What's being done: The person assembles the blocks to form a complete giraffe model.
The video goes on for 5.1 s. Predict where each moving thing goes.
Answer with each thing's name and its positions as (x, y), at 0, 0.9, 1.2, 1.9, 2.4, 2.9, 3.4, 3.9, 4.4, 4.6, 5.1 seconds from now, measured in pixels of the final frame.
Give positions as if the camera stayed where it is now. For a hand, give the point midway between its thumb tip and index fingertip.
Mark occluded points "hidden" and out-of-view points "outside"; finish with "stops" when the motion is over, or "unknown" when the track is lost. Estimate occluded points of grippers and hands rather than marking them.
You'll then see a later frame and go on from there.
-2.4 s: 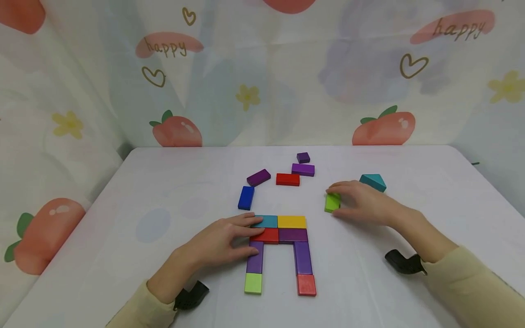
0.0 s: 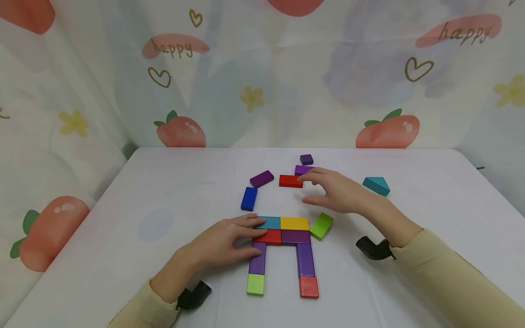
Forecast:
red rectangular block: (290, 181) (291, 182) (289, 189) (291, 188) (320, 192) (330, 201) (332, 205) (330, 205) stops
right hand: (310, 192) (296, 187) (297, 190) (297, 190) (325, 193) (334, 203) (333, 210) stops

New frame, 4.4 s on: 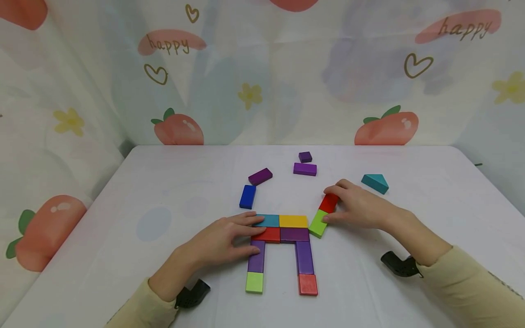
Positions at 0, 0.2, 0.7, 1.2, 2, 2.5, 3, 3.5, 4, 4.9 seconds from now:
dark purple rectangular block: (260, 177) (260, 177) (260, 177) (260, 177) (260, 178) (267, 184) (268, 189) (273, 186) (311, 170) (336, 183)

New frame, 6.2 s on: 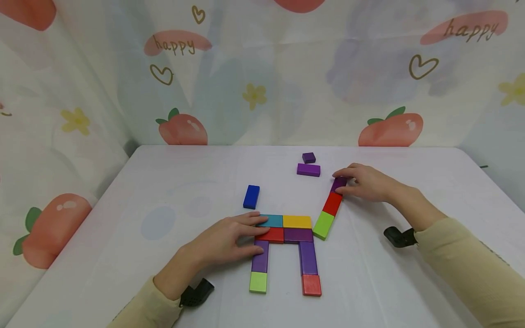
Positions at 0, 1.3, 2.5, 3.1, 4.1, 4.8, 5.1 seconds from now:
bright purple rectangular block: (308, 169) (304, 172) (297, 175) (323, 162) (345, 167) stops
right hand: (344, 185) (321, 178) (303, 176) (328, 163) (350, 165) stops

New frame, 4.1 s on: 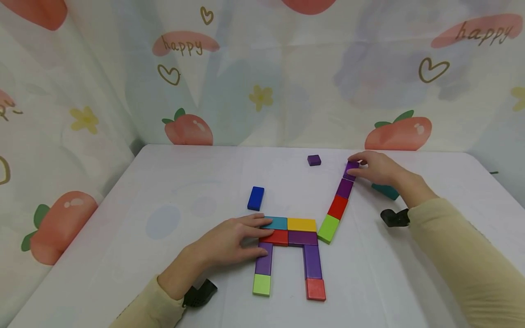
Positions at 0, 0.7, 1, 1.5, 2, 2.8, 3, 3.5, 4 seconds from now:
small dark purple square block: (314, 160) (314, 160) (314, 160) (314, 160) (314, 160) (315, 164) (313, 169) (316, 166) (336, 157)
right hand: (356, 168) (355, 170) (355, 171) (351, 165) (331, 162) (320, 167) (320, 169) (325, 165) (344, 158)

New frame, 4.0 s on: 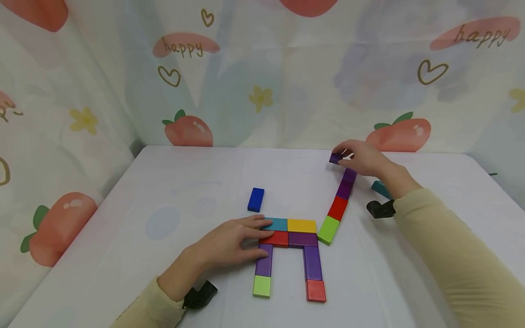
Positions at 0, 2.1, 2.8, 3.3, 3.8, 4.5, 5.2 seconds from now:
small dark purple square block: (336, 159) (354, 162) stops
teal triangular block: (381, 190) (381, 190) (381, 190) (386, 186) (380, 176) (371, 170) (371, 169)
right hand: (344, 159) (372, 162) (388, 182) (391, 186) (386, 175) (378, 168) (381, 165)

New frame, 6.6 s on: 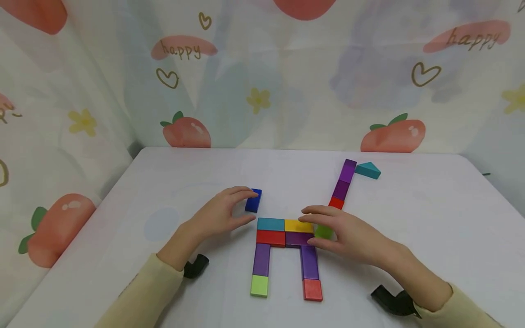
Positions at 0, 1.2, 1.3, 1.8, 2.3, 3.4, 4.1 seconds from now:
dark blue rectangular block: (253, 200) (253, 201) (253, 201) (245, 207) (244, 219) (241, 229) hidden
left hand: (265, 207) (267, 200) (267, 200) (256, 208) (246, 221) (253, 231) unknown
right hand: (313, 232) (308, 249) stops

